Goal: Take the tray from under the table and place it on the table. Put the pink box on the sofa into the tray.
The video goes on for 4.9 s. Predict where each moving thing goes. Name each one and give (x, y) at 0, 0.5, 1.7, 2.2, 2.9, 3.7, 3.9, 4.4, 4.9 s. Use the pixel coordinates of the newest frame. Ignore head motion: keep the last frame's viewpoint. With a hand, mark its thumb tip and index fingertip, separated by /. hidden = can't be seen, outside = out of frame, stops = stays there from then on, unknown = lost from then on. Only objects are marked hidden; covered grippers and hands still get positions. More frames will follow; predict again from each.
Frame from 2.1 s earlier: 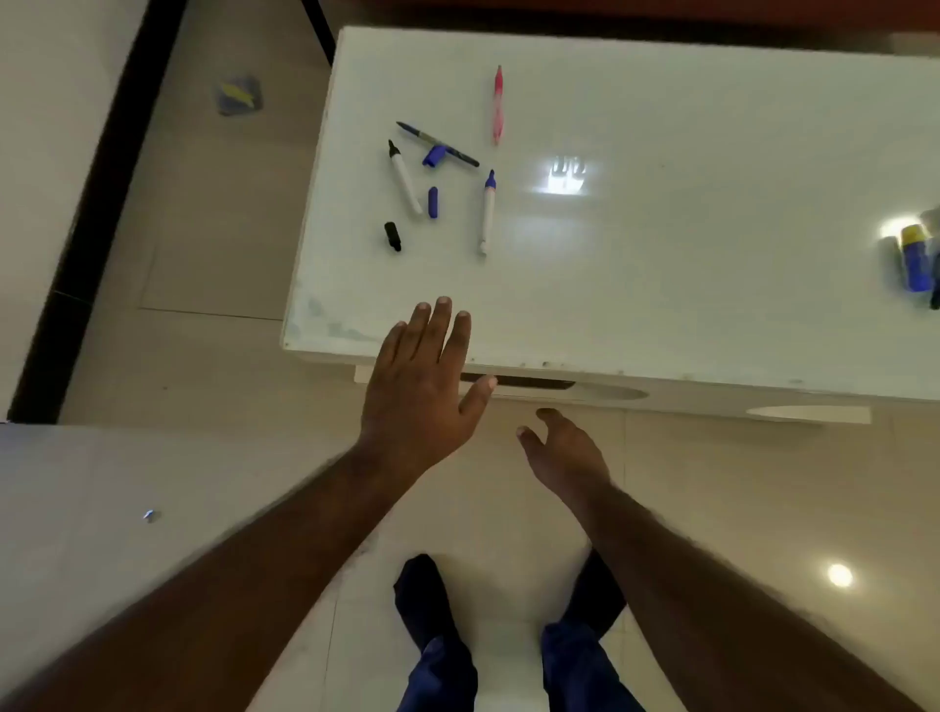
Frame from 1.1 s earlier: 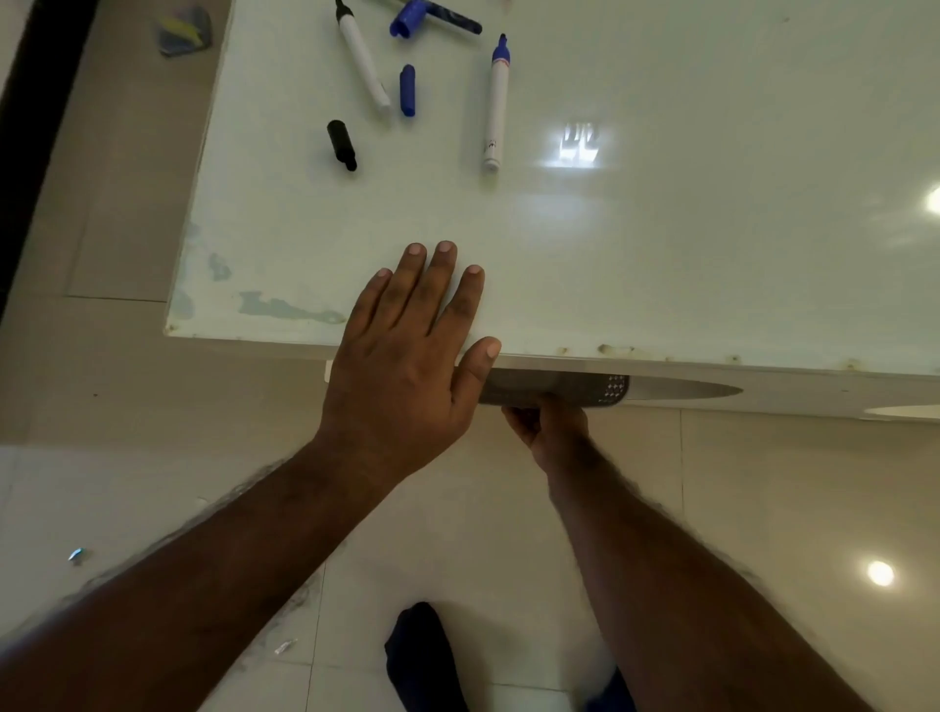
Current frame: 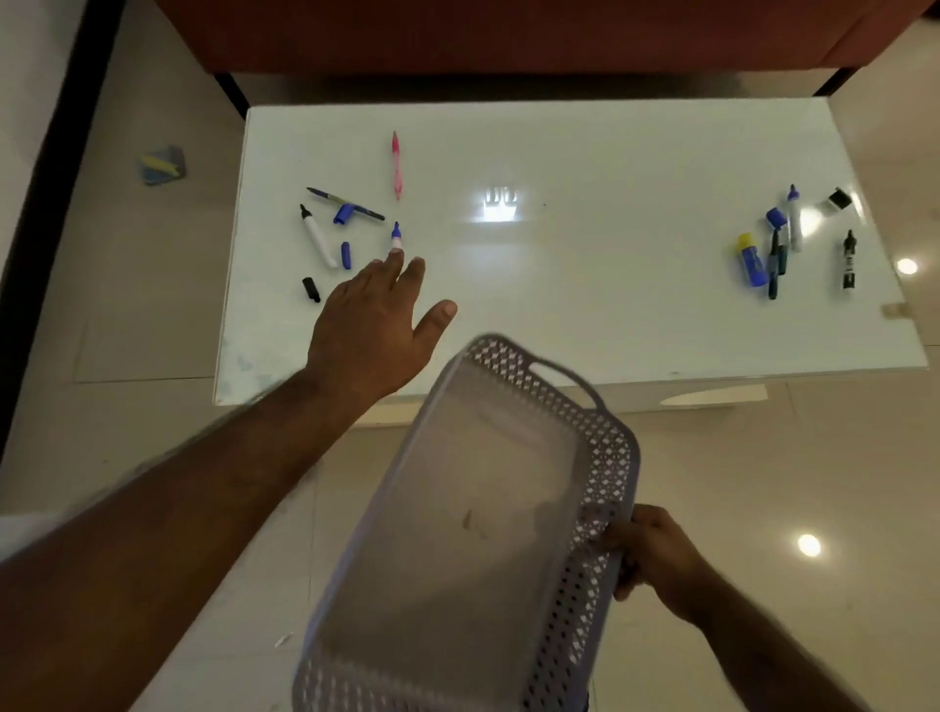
gray perforated plastic tray: (473, 529) (573, 261) (572, 213) stops
left hand: (444, 301)/(411, 259) (470, 206)/(422, 172) (508, 280)/(485, 226) (518, 246)/(476, 188) unknown
right hand: (596, 543)/(594, 551) (644, 342)/(634, 346) (617, 261)/(608, 281) (639, 222)/(626, 252) unknown

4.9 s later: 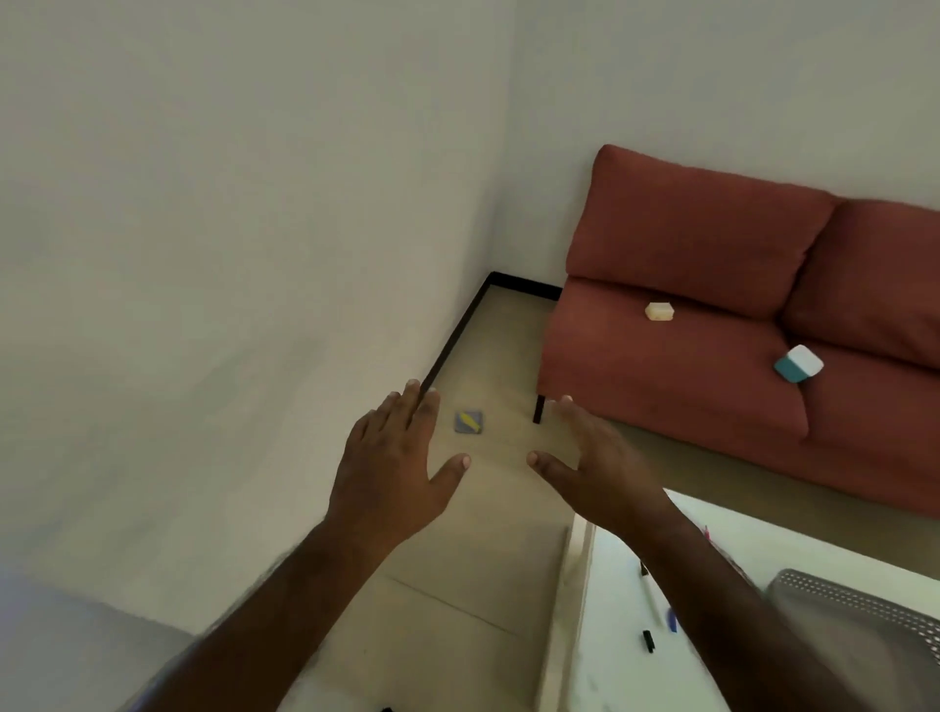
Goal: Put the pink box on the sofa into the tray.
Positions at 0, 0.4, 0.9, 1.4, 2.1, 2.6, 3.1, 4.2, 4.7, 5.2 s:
small pink box: (660, 311) (660, 311) (660, 311) (660, 311) (660, 311) (660, 311) (660, 311) (665, 314) (734, 354) (785, 455)
left hand: (465, 452)/(431, 388) (446, 369)/(431, 317) (501, 314)/(489, 280) (573, 268)/(557, 241) (622, 223)/(619, 212) (675, 219)/(674, 207) (678, 254)/(678, 239) (662, 319)/(667, 303) (734, 341)/(737, 351) (791, 432)/(782, 443)
right hand: (533, 451)/(554, 394) (499, 388)/(529, 349) (552, 336)/(580, 309) (613, 286)/(637, 269) (653, 244)/(685, 240) (702, 239)/(732, 237) (715, 250)/(740, 252) (691, 317)/(706, 323) (745, 348)/(755, 363) (797, 454)/(791, 458)

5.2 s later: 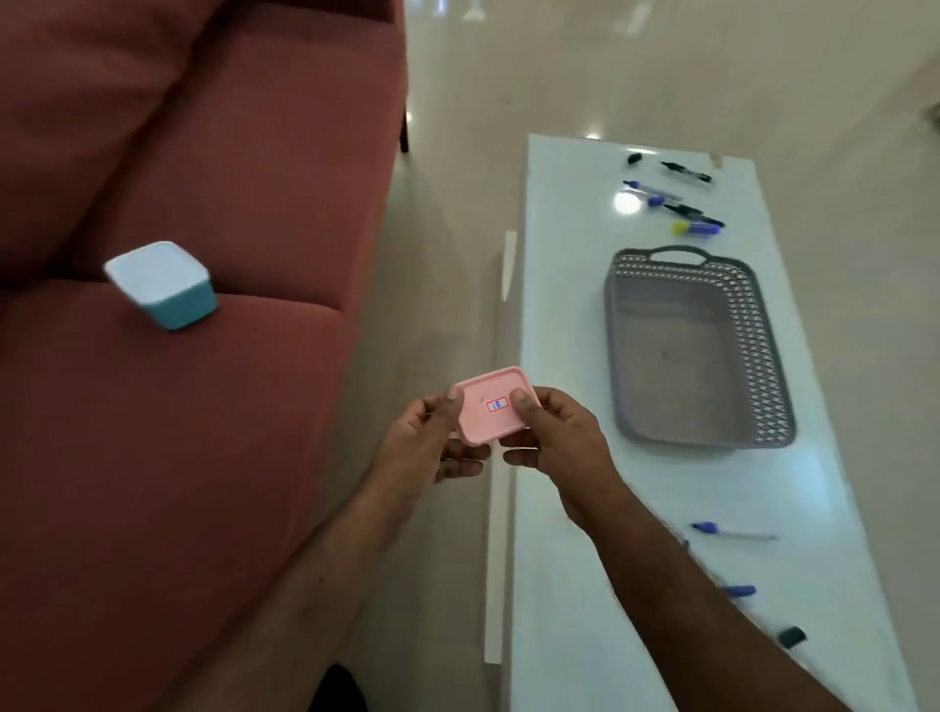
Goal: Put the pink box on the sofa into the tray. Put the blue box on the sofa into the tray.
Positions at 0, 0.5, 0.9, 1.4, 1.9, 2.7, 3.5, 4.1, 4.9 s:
small pink box: (493, 405) (693, 380) (674, 400) (659, 415) stops
blue box with pale lid: (163, 283) (163, 283) (163, 283) (163, 283) (163, 283) (163, 283) (173, 281) (171, 282) (431, 272)
left hand: (458, 394)/(465, 406) (670, 389)/(656, 372) (671, 413)/(655, 369) (683, 438)/(654, 403) (681, 417)/(659, 370) (257, 457)/(204, 410) (216, 448)/(148, 423) (221, 451)/(153, 423) (215, 435)/(160, 421)
right hand: (514, 397)/(508, 401) (712, 384)/(707, 367) (699, 400)/(685, 390) (682, 419)/(670, 407) (681, 395)/(688, 375) (430, 402)/(436, 364) (120, 315)/(190, 276) (127, 314)/(173, 266) (419, 299)/(459, 252)

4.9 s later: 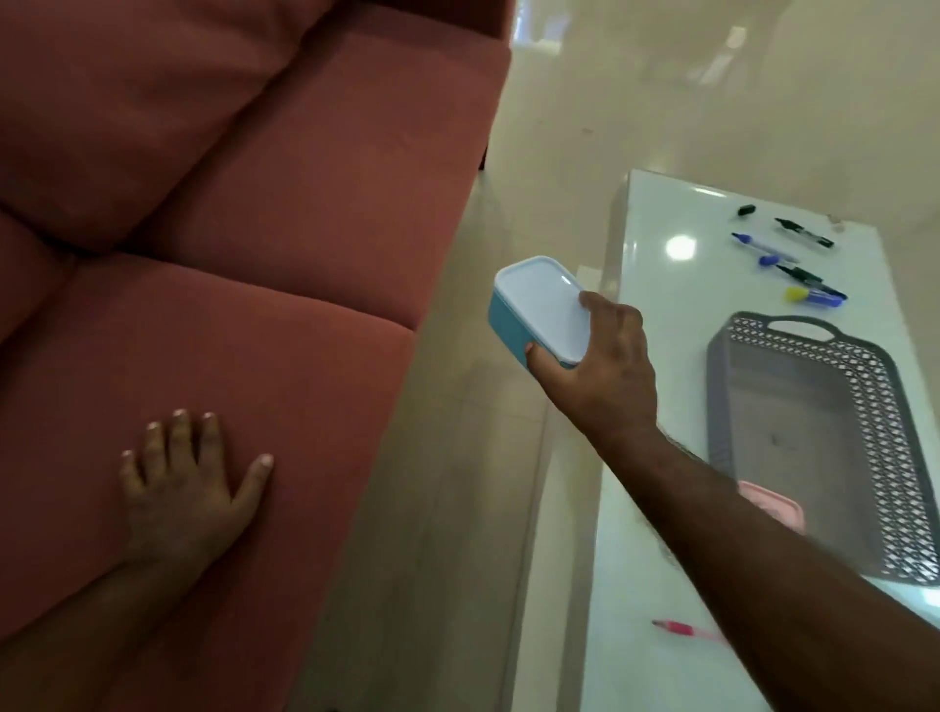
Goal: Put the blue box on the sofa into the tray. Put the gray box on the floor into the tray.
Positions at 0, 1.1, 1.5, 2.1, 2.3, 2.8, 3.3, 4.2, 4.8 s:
blue box with pale lid: (539, 310) (808, 414) (768, 415) (760, 428) (765, 432) stops
left hand: (269, 458)/(211, 428) (816, 501)/(770, 429) (821, 560)/(763, 456) (819, 565)/(769, 441) (817, 560)/(764, 439) (694, 538)/(647, 461) outside/(300, 659) outside outside
right hand: (536, 345)/(587, 295) (797, 441)/(868, 437) (750, 434)/(815, 436) (765, 455)/(789, 453) (771, 462)/(789, 460) (762, 508)/(784, 477) (465, 650)/(474, 558) outside outside

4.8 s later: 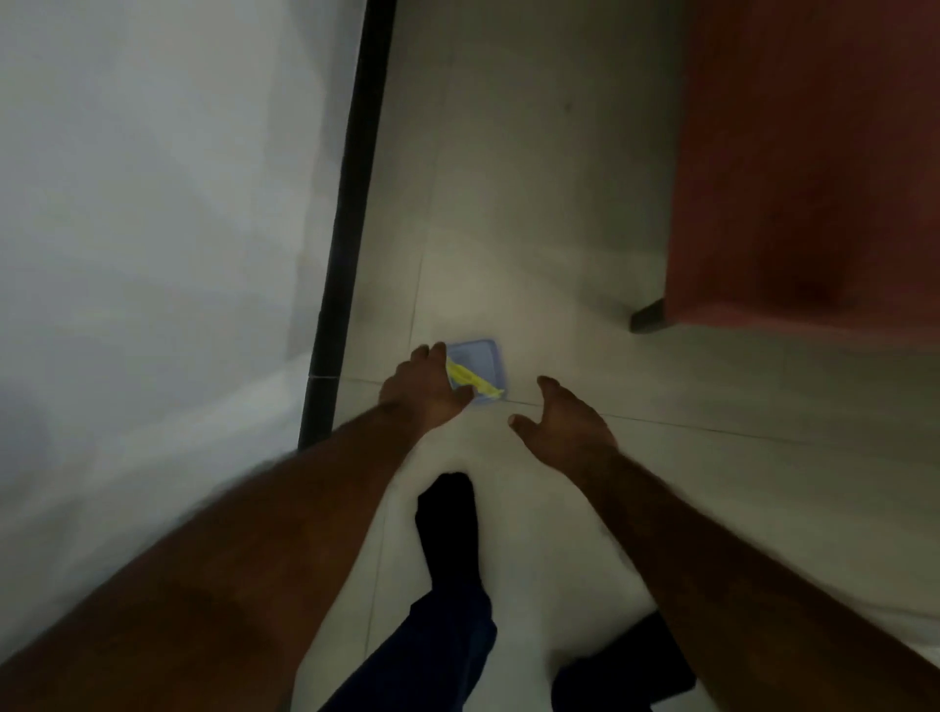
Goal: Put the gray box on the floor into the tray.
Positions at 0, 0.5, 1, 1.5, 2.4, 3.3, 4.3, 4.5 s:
square gray-lidded box: (474, 371) (475, 375) (470, 322) hidden hidden hidden hidden hidden
left hand: (476, 392)/(438, 344) (474, 366)/(442, 360) (449, 257)/(427, 293) unknown
right hand: (511, 416)/(545, 375) (469, 376)/(500, 380) (464, 329)/(507, 333) unknown

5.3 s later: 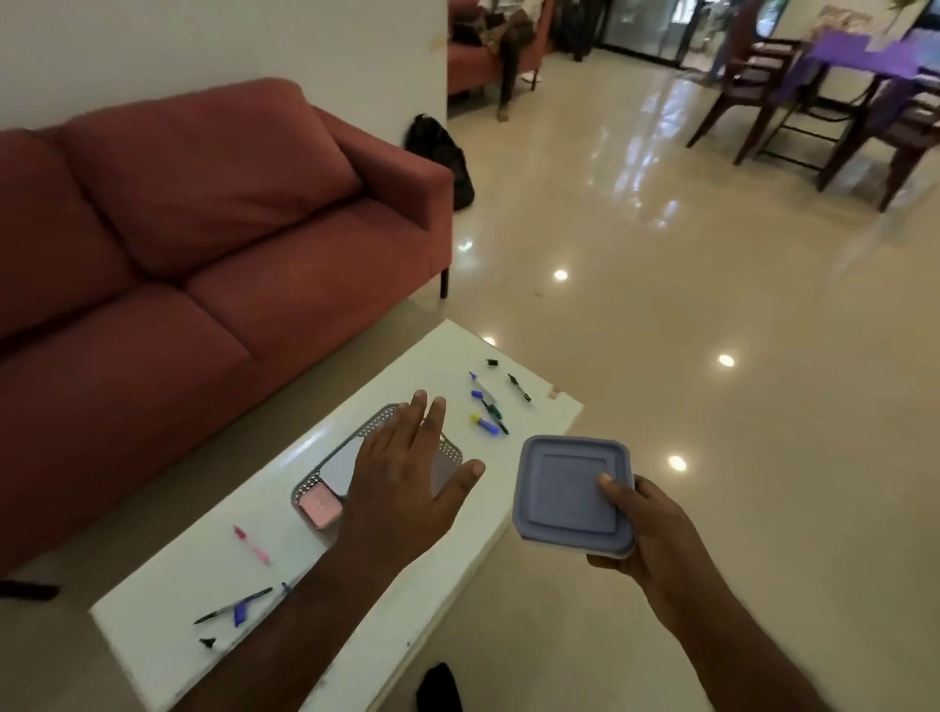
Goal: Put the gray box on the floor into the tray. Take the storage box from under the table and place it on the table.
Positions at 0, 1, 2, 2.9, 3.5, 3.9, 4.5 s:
square gray-lidded box: (574, 495) (409, 415) (389, 436) (381, 440) stops
left hand: (475, 462)/(438, 401) (382, 390)/(340, 381) (384, 433)/(347, 422) (366, 445)/(327, 435) (285, 573)/(232, 586) (275, 644)/(236, 664) (386, 525)/(351, 522)
right hand: (605, 483)/(590, 476) (409, 403)/(420, 397) (396, 444)/(400, 428) (368, 441)/(372, 417) (326, 510)/(319, 476) (315, 605)/(302, 576) (404, 525)/(399, 500)

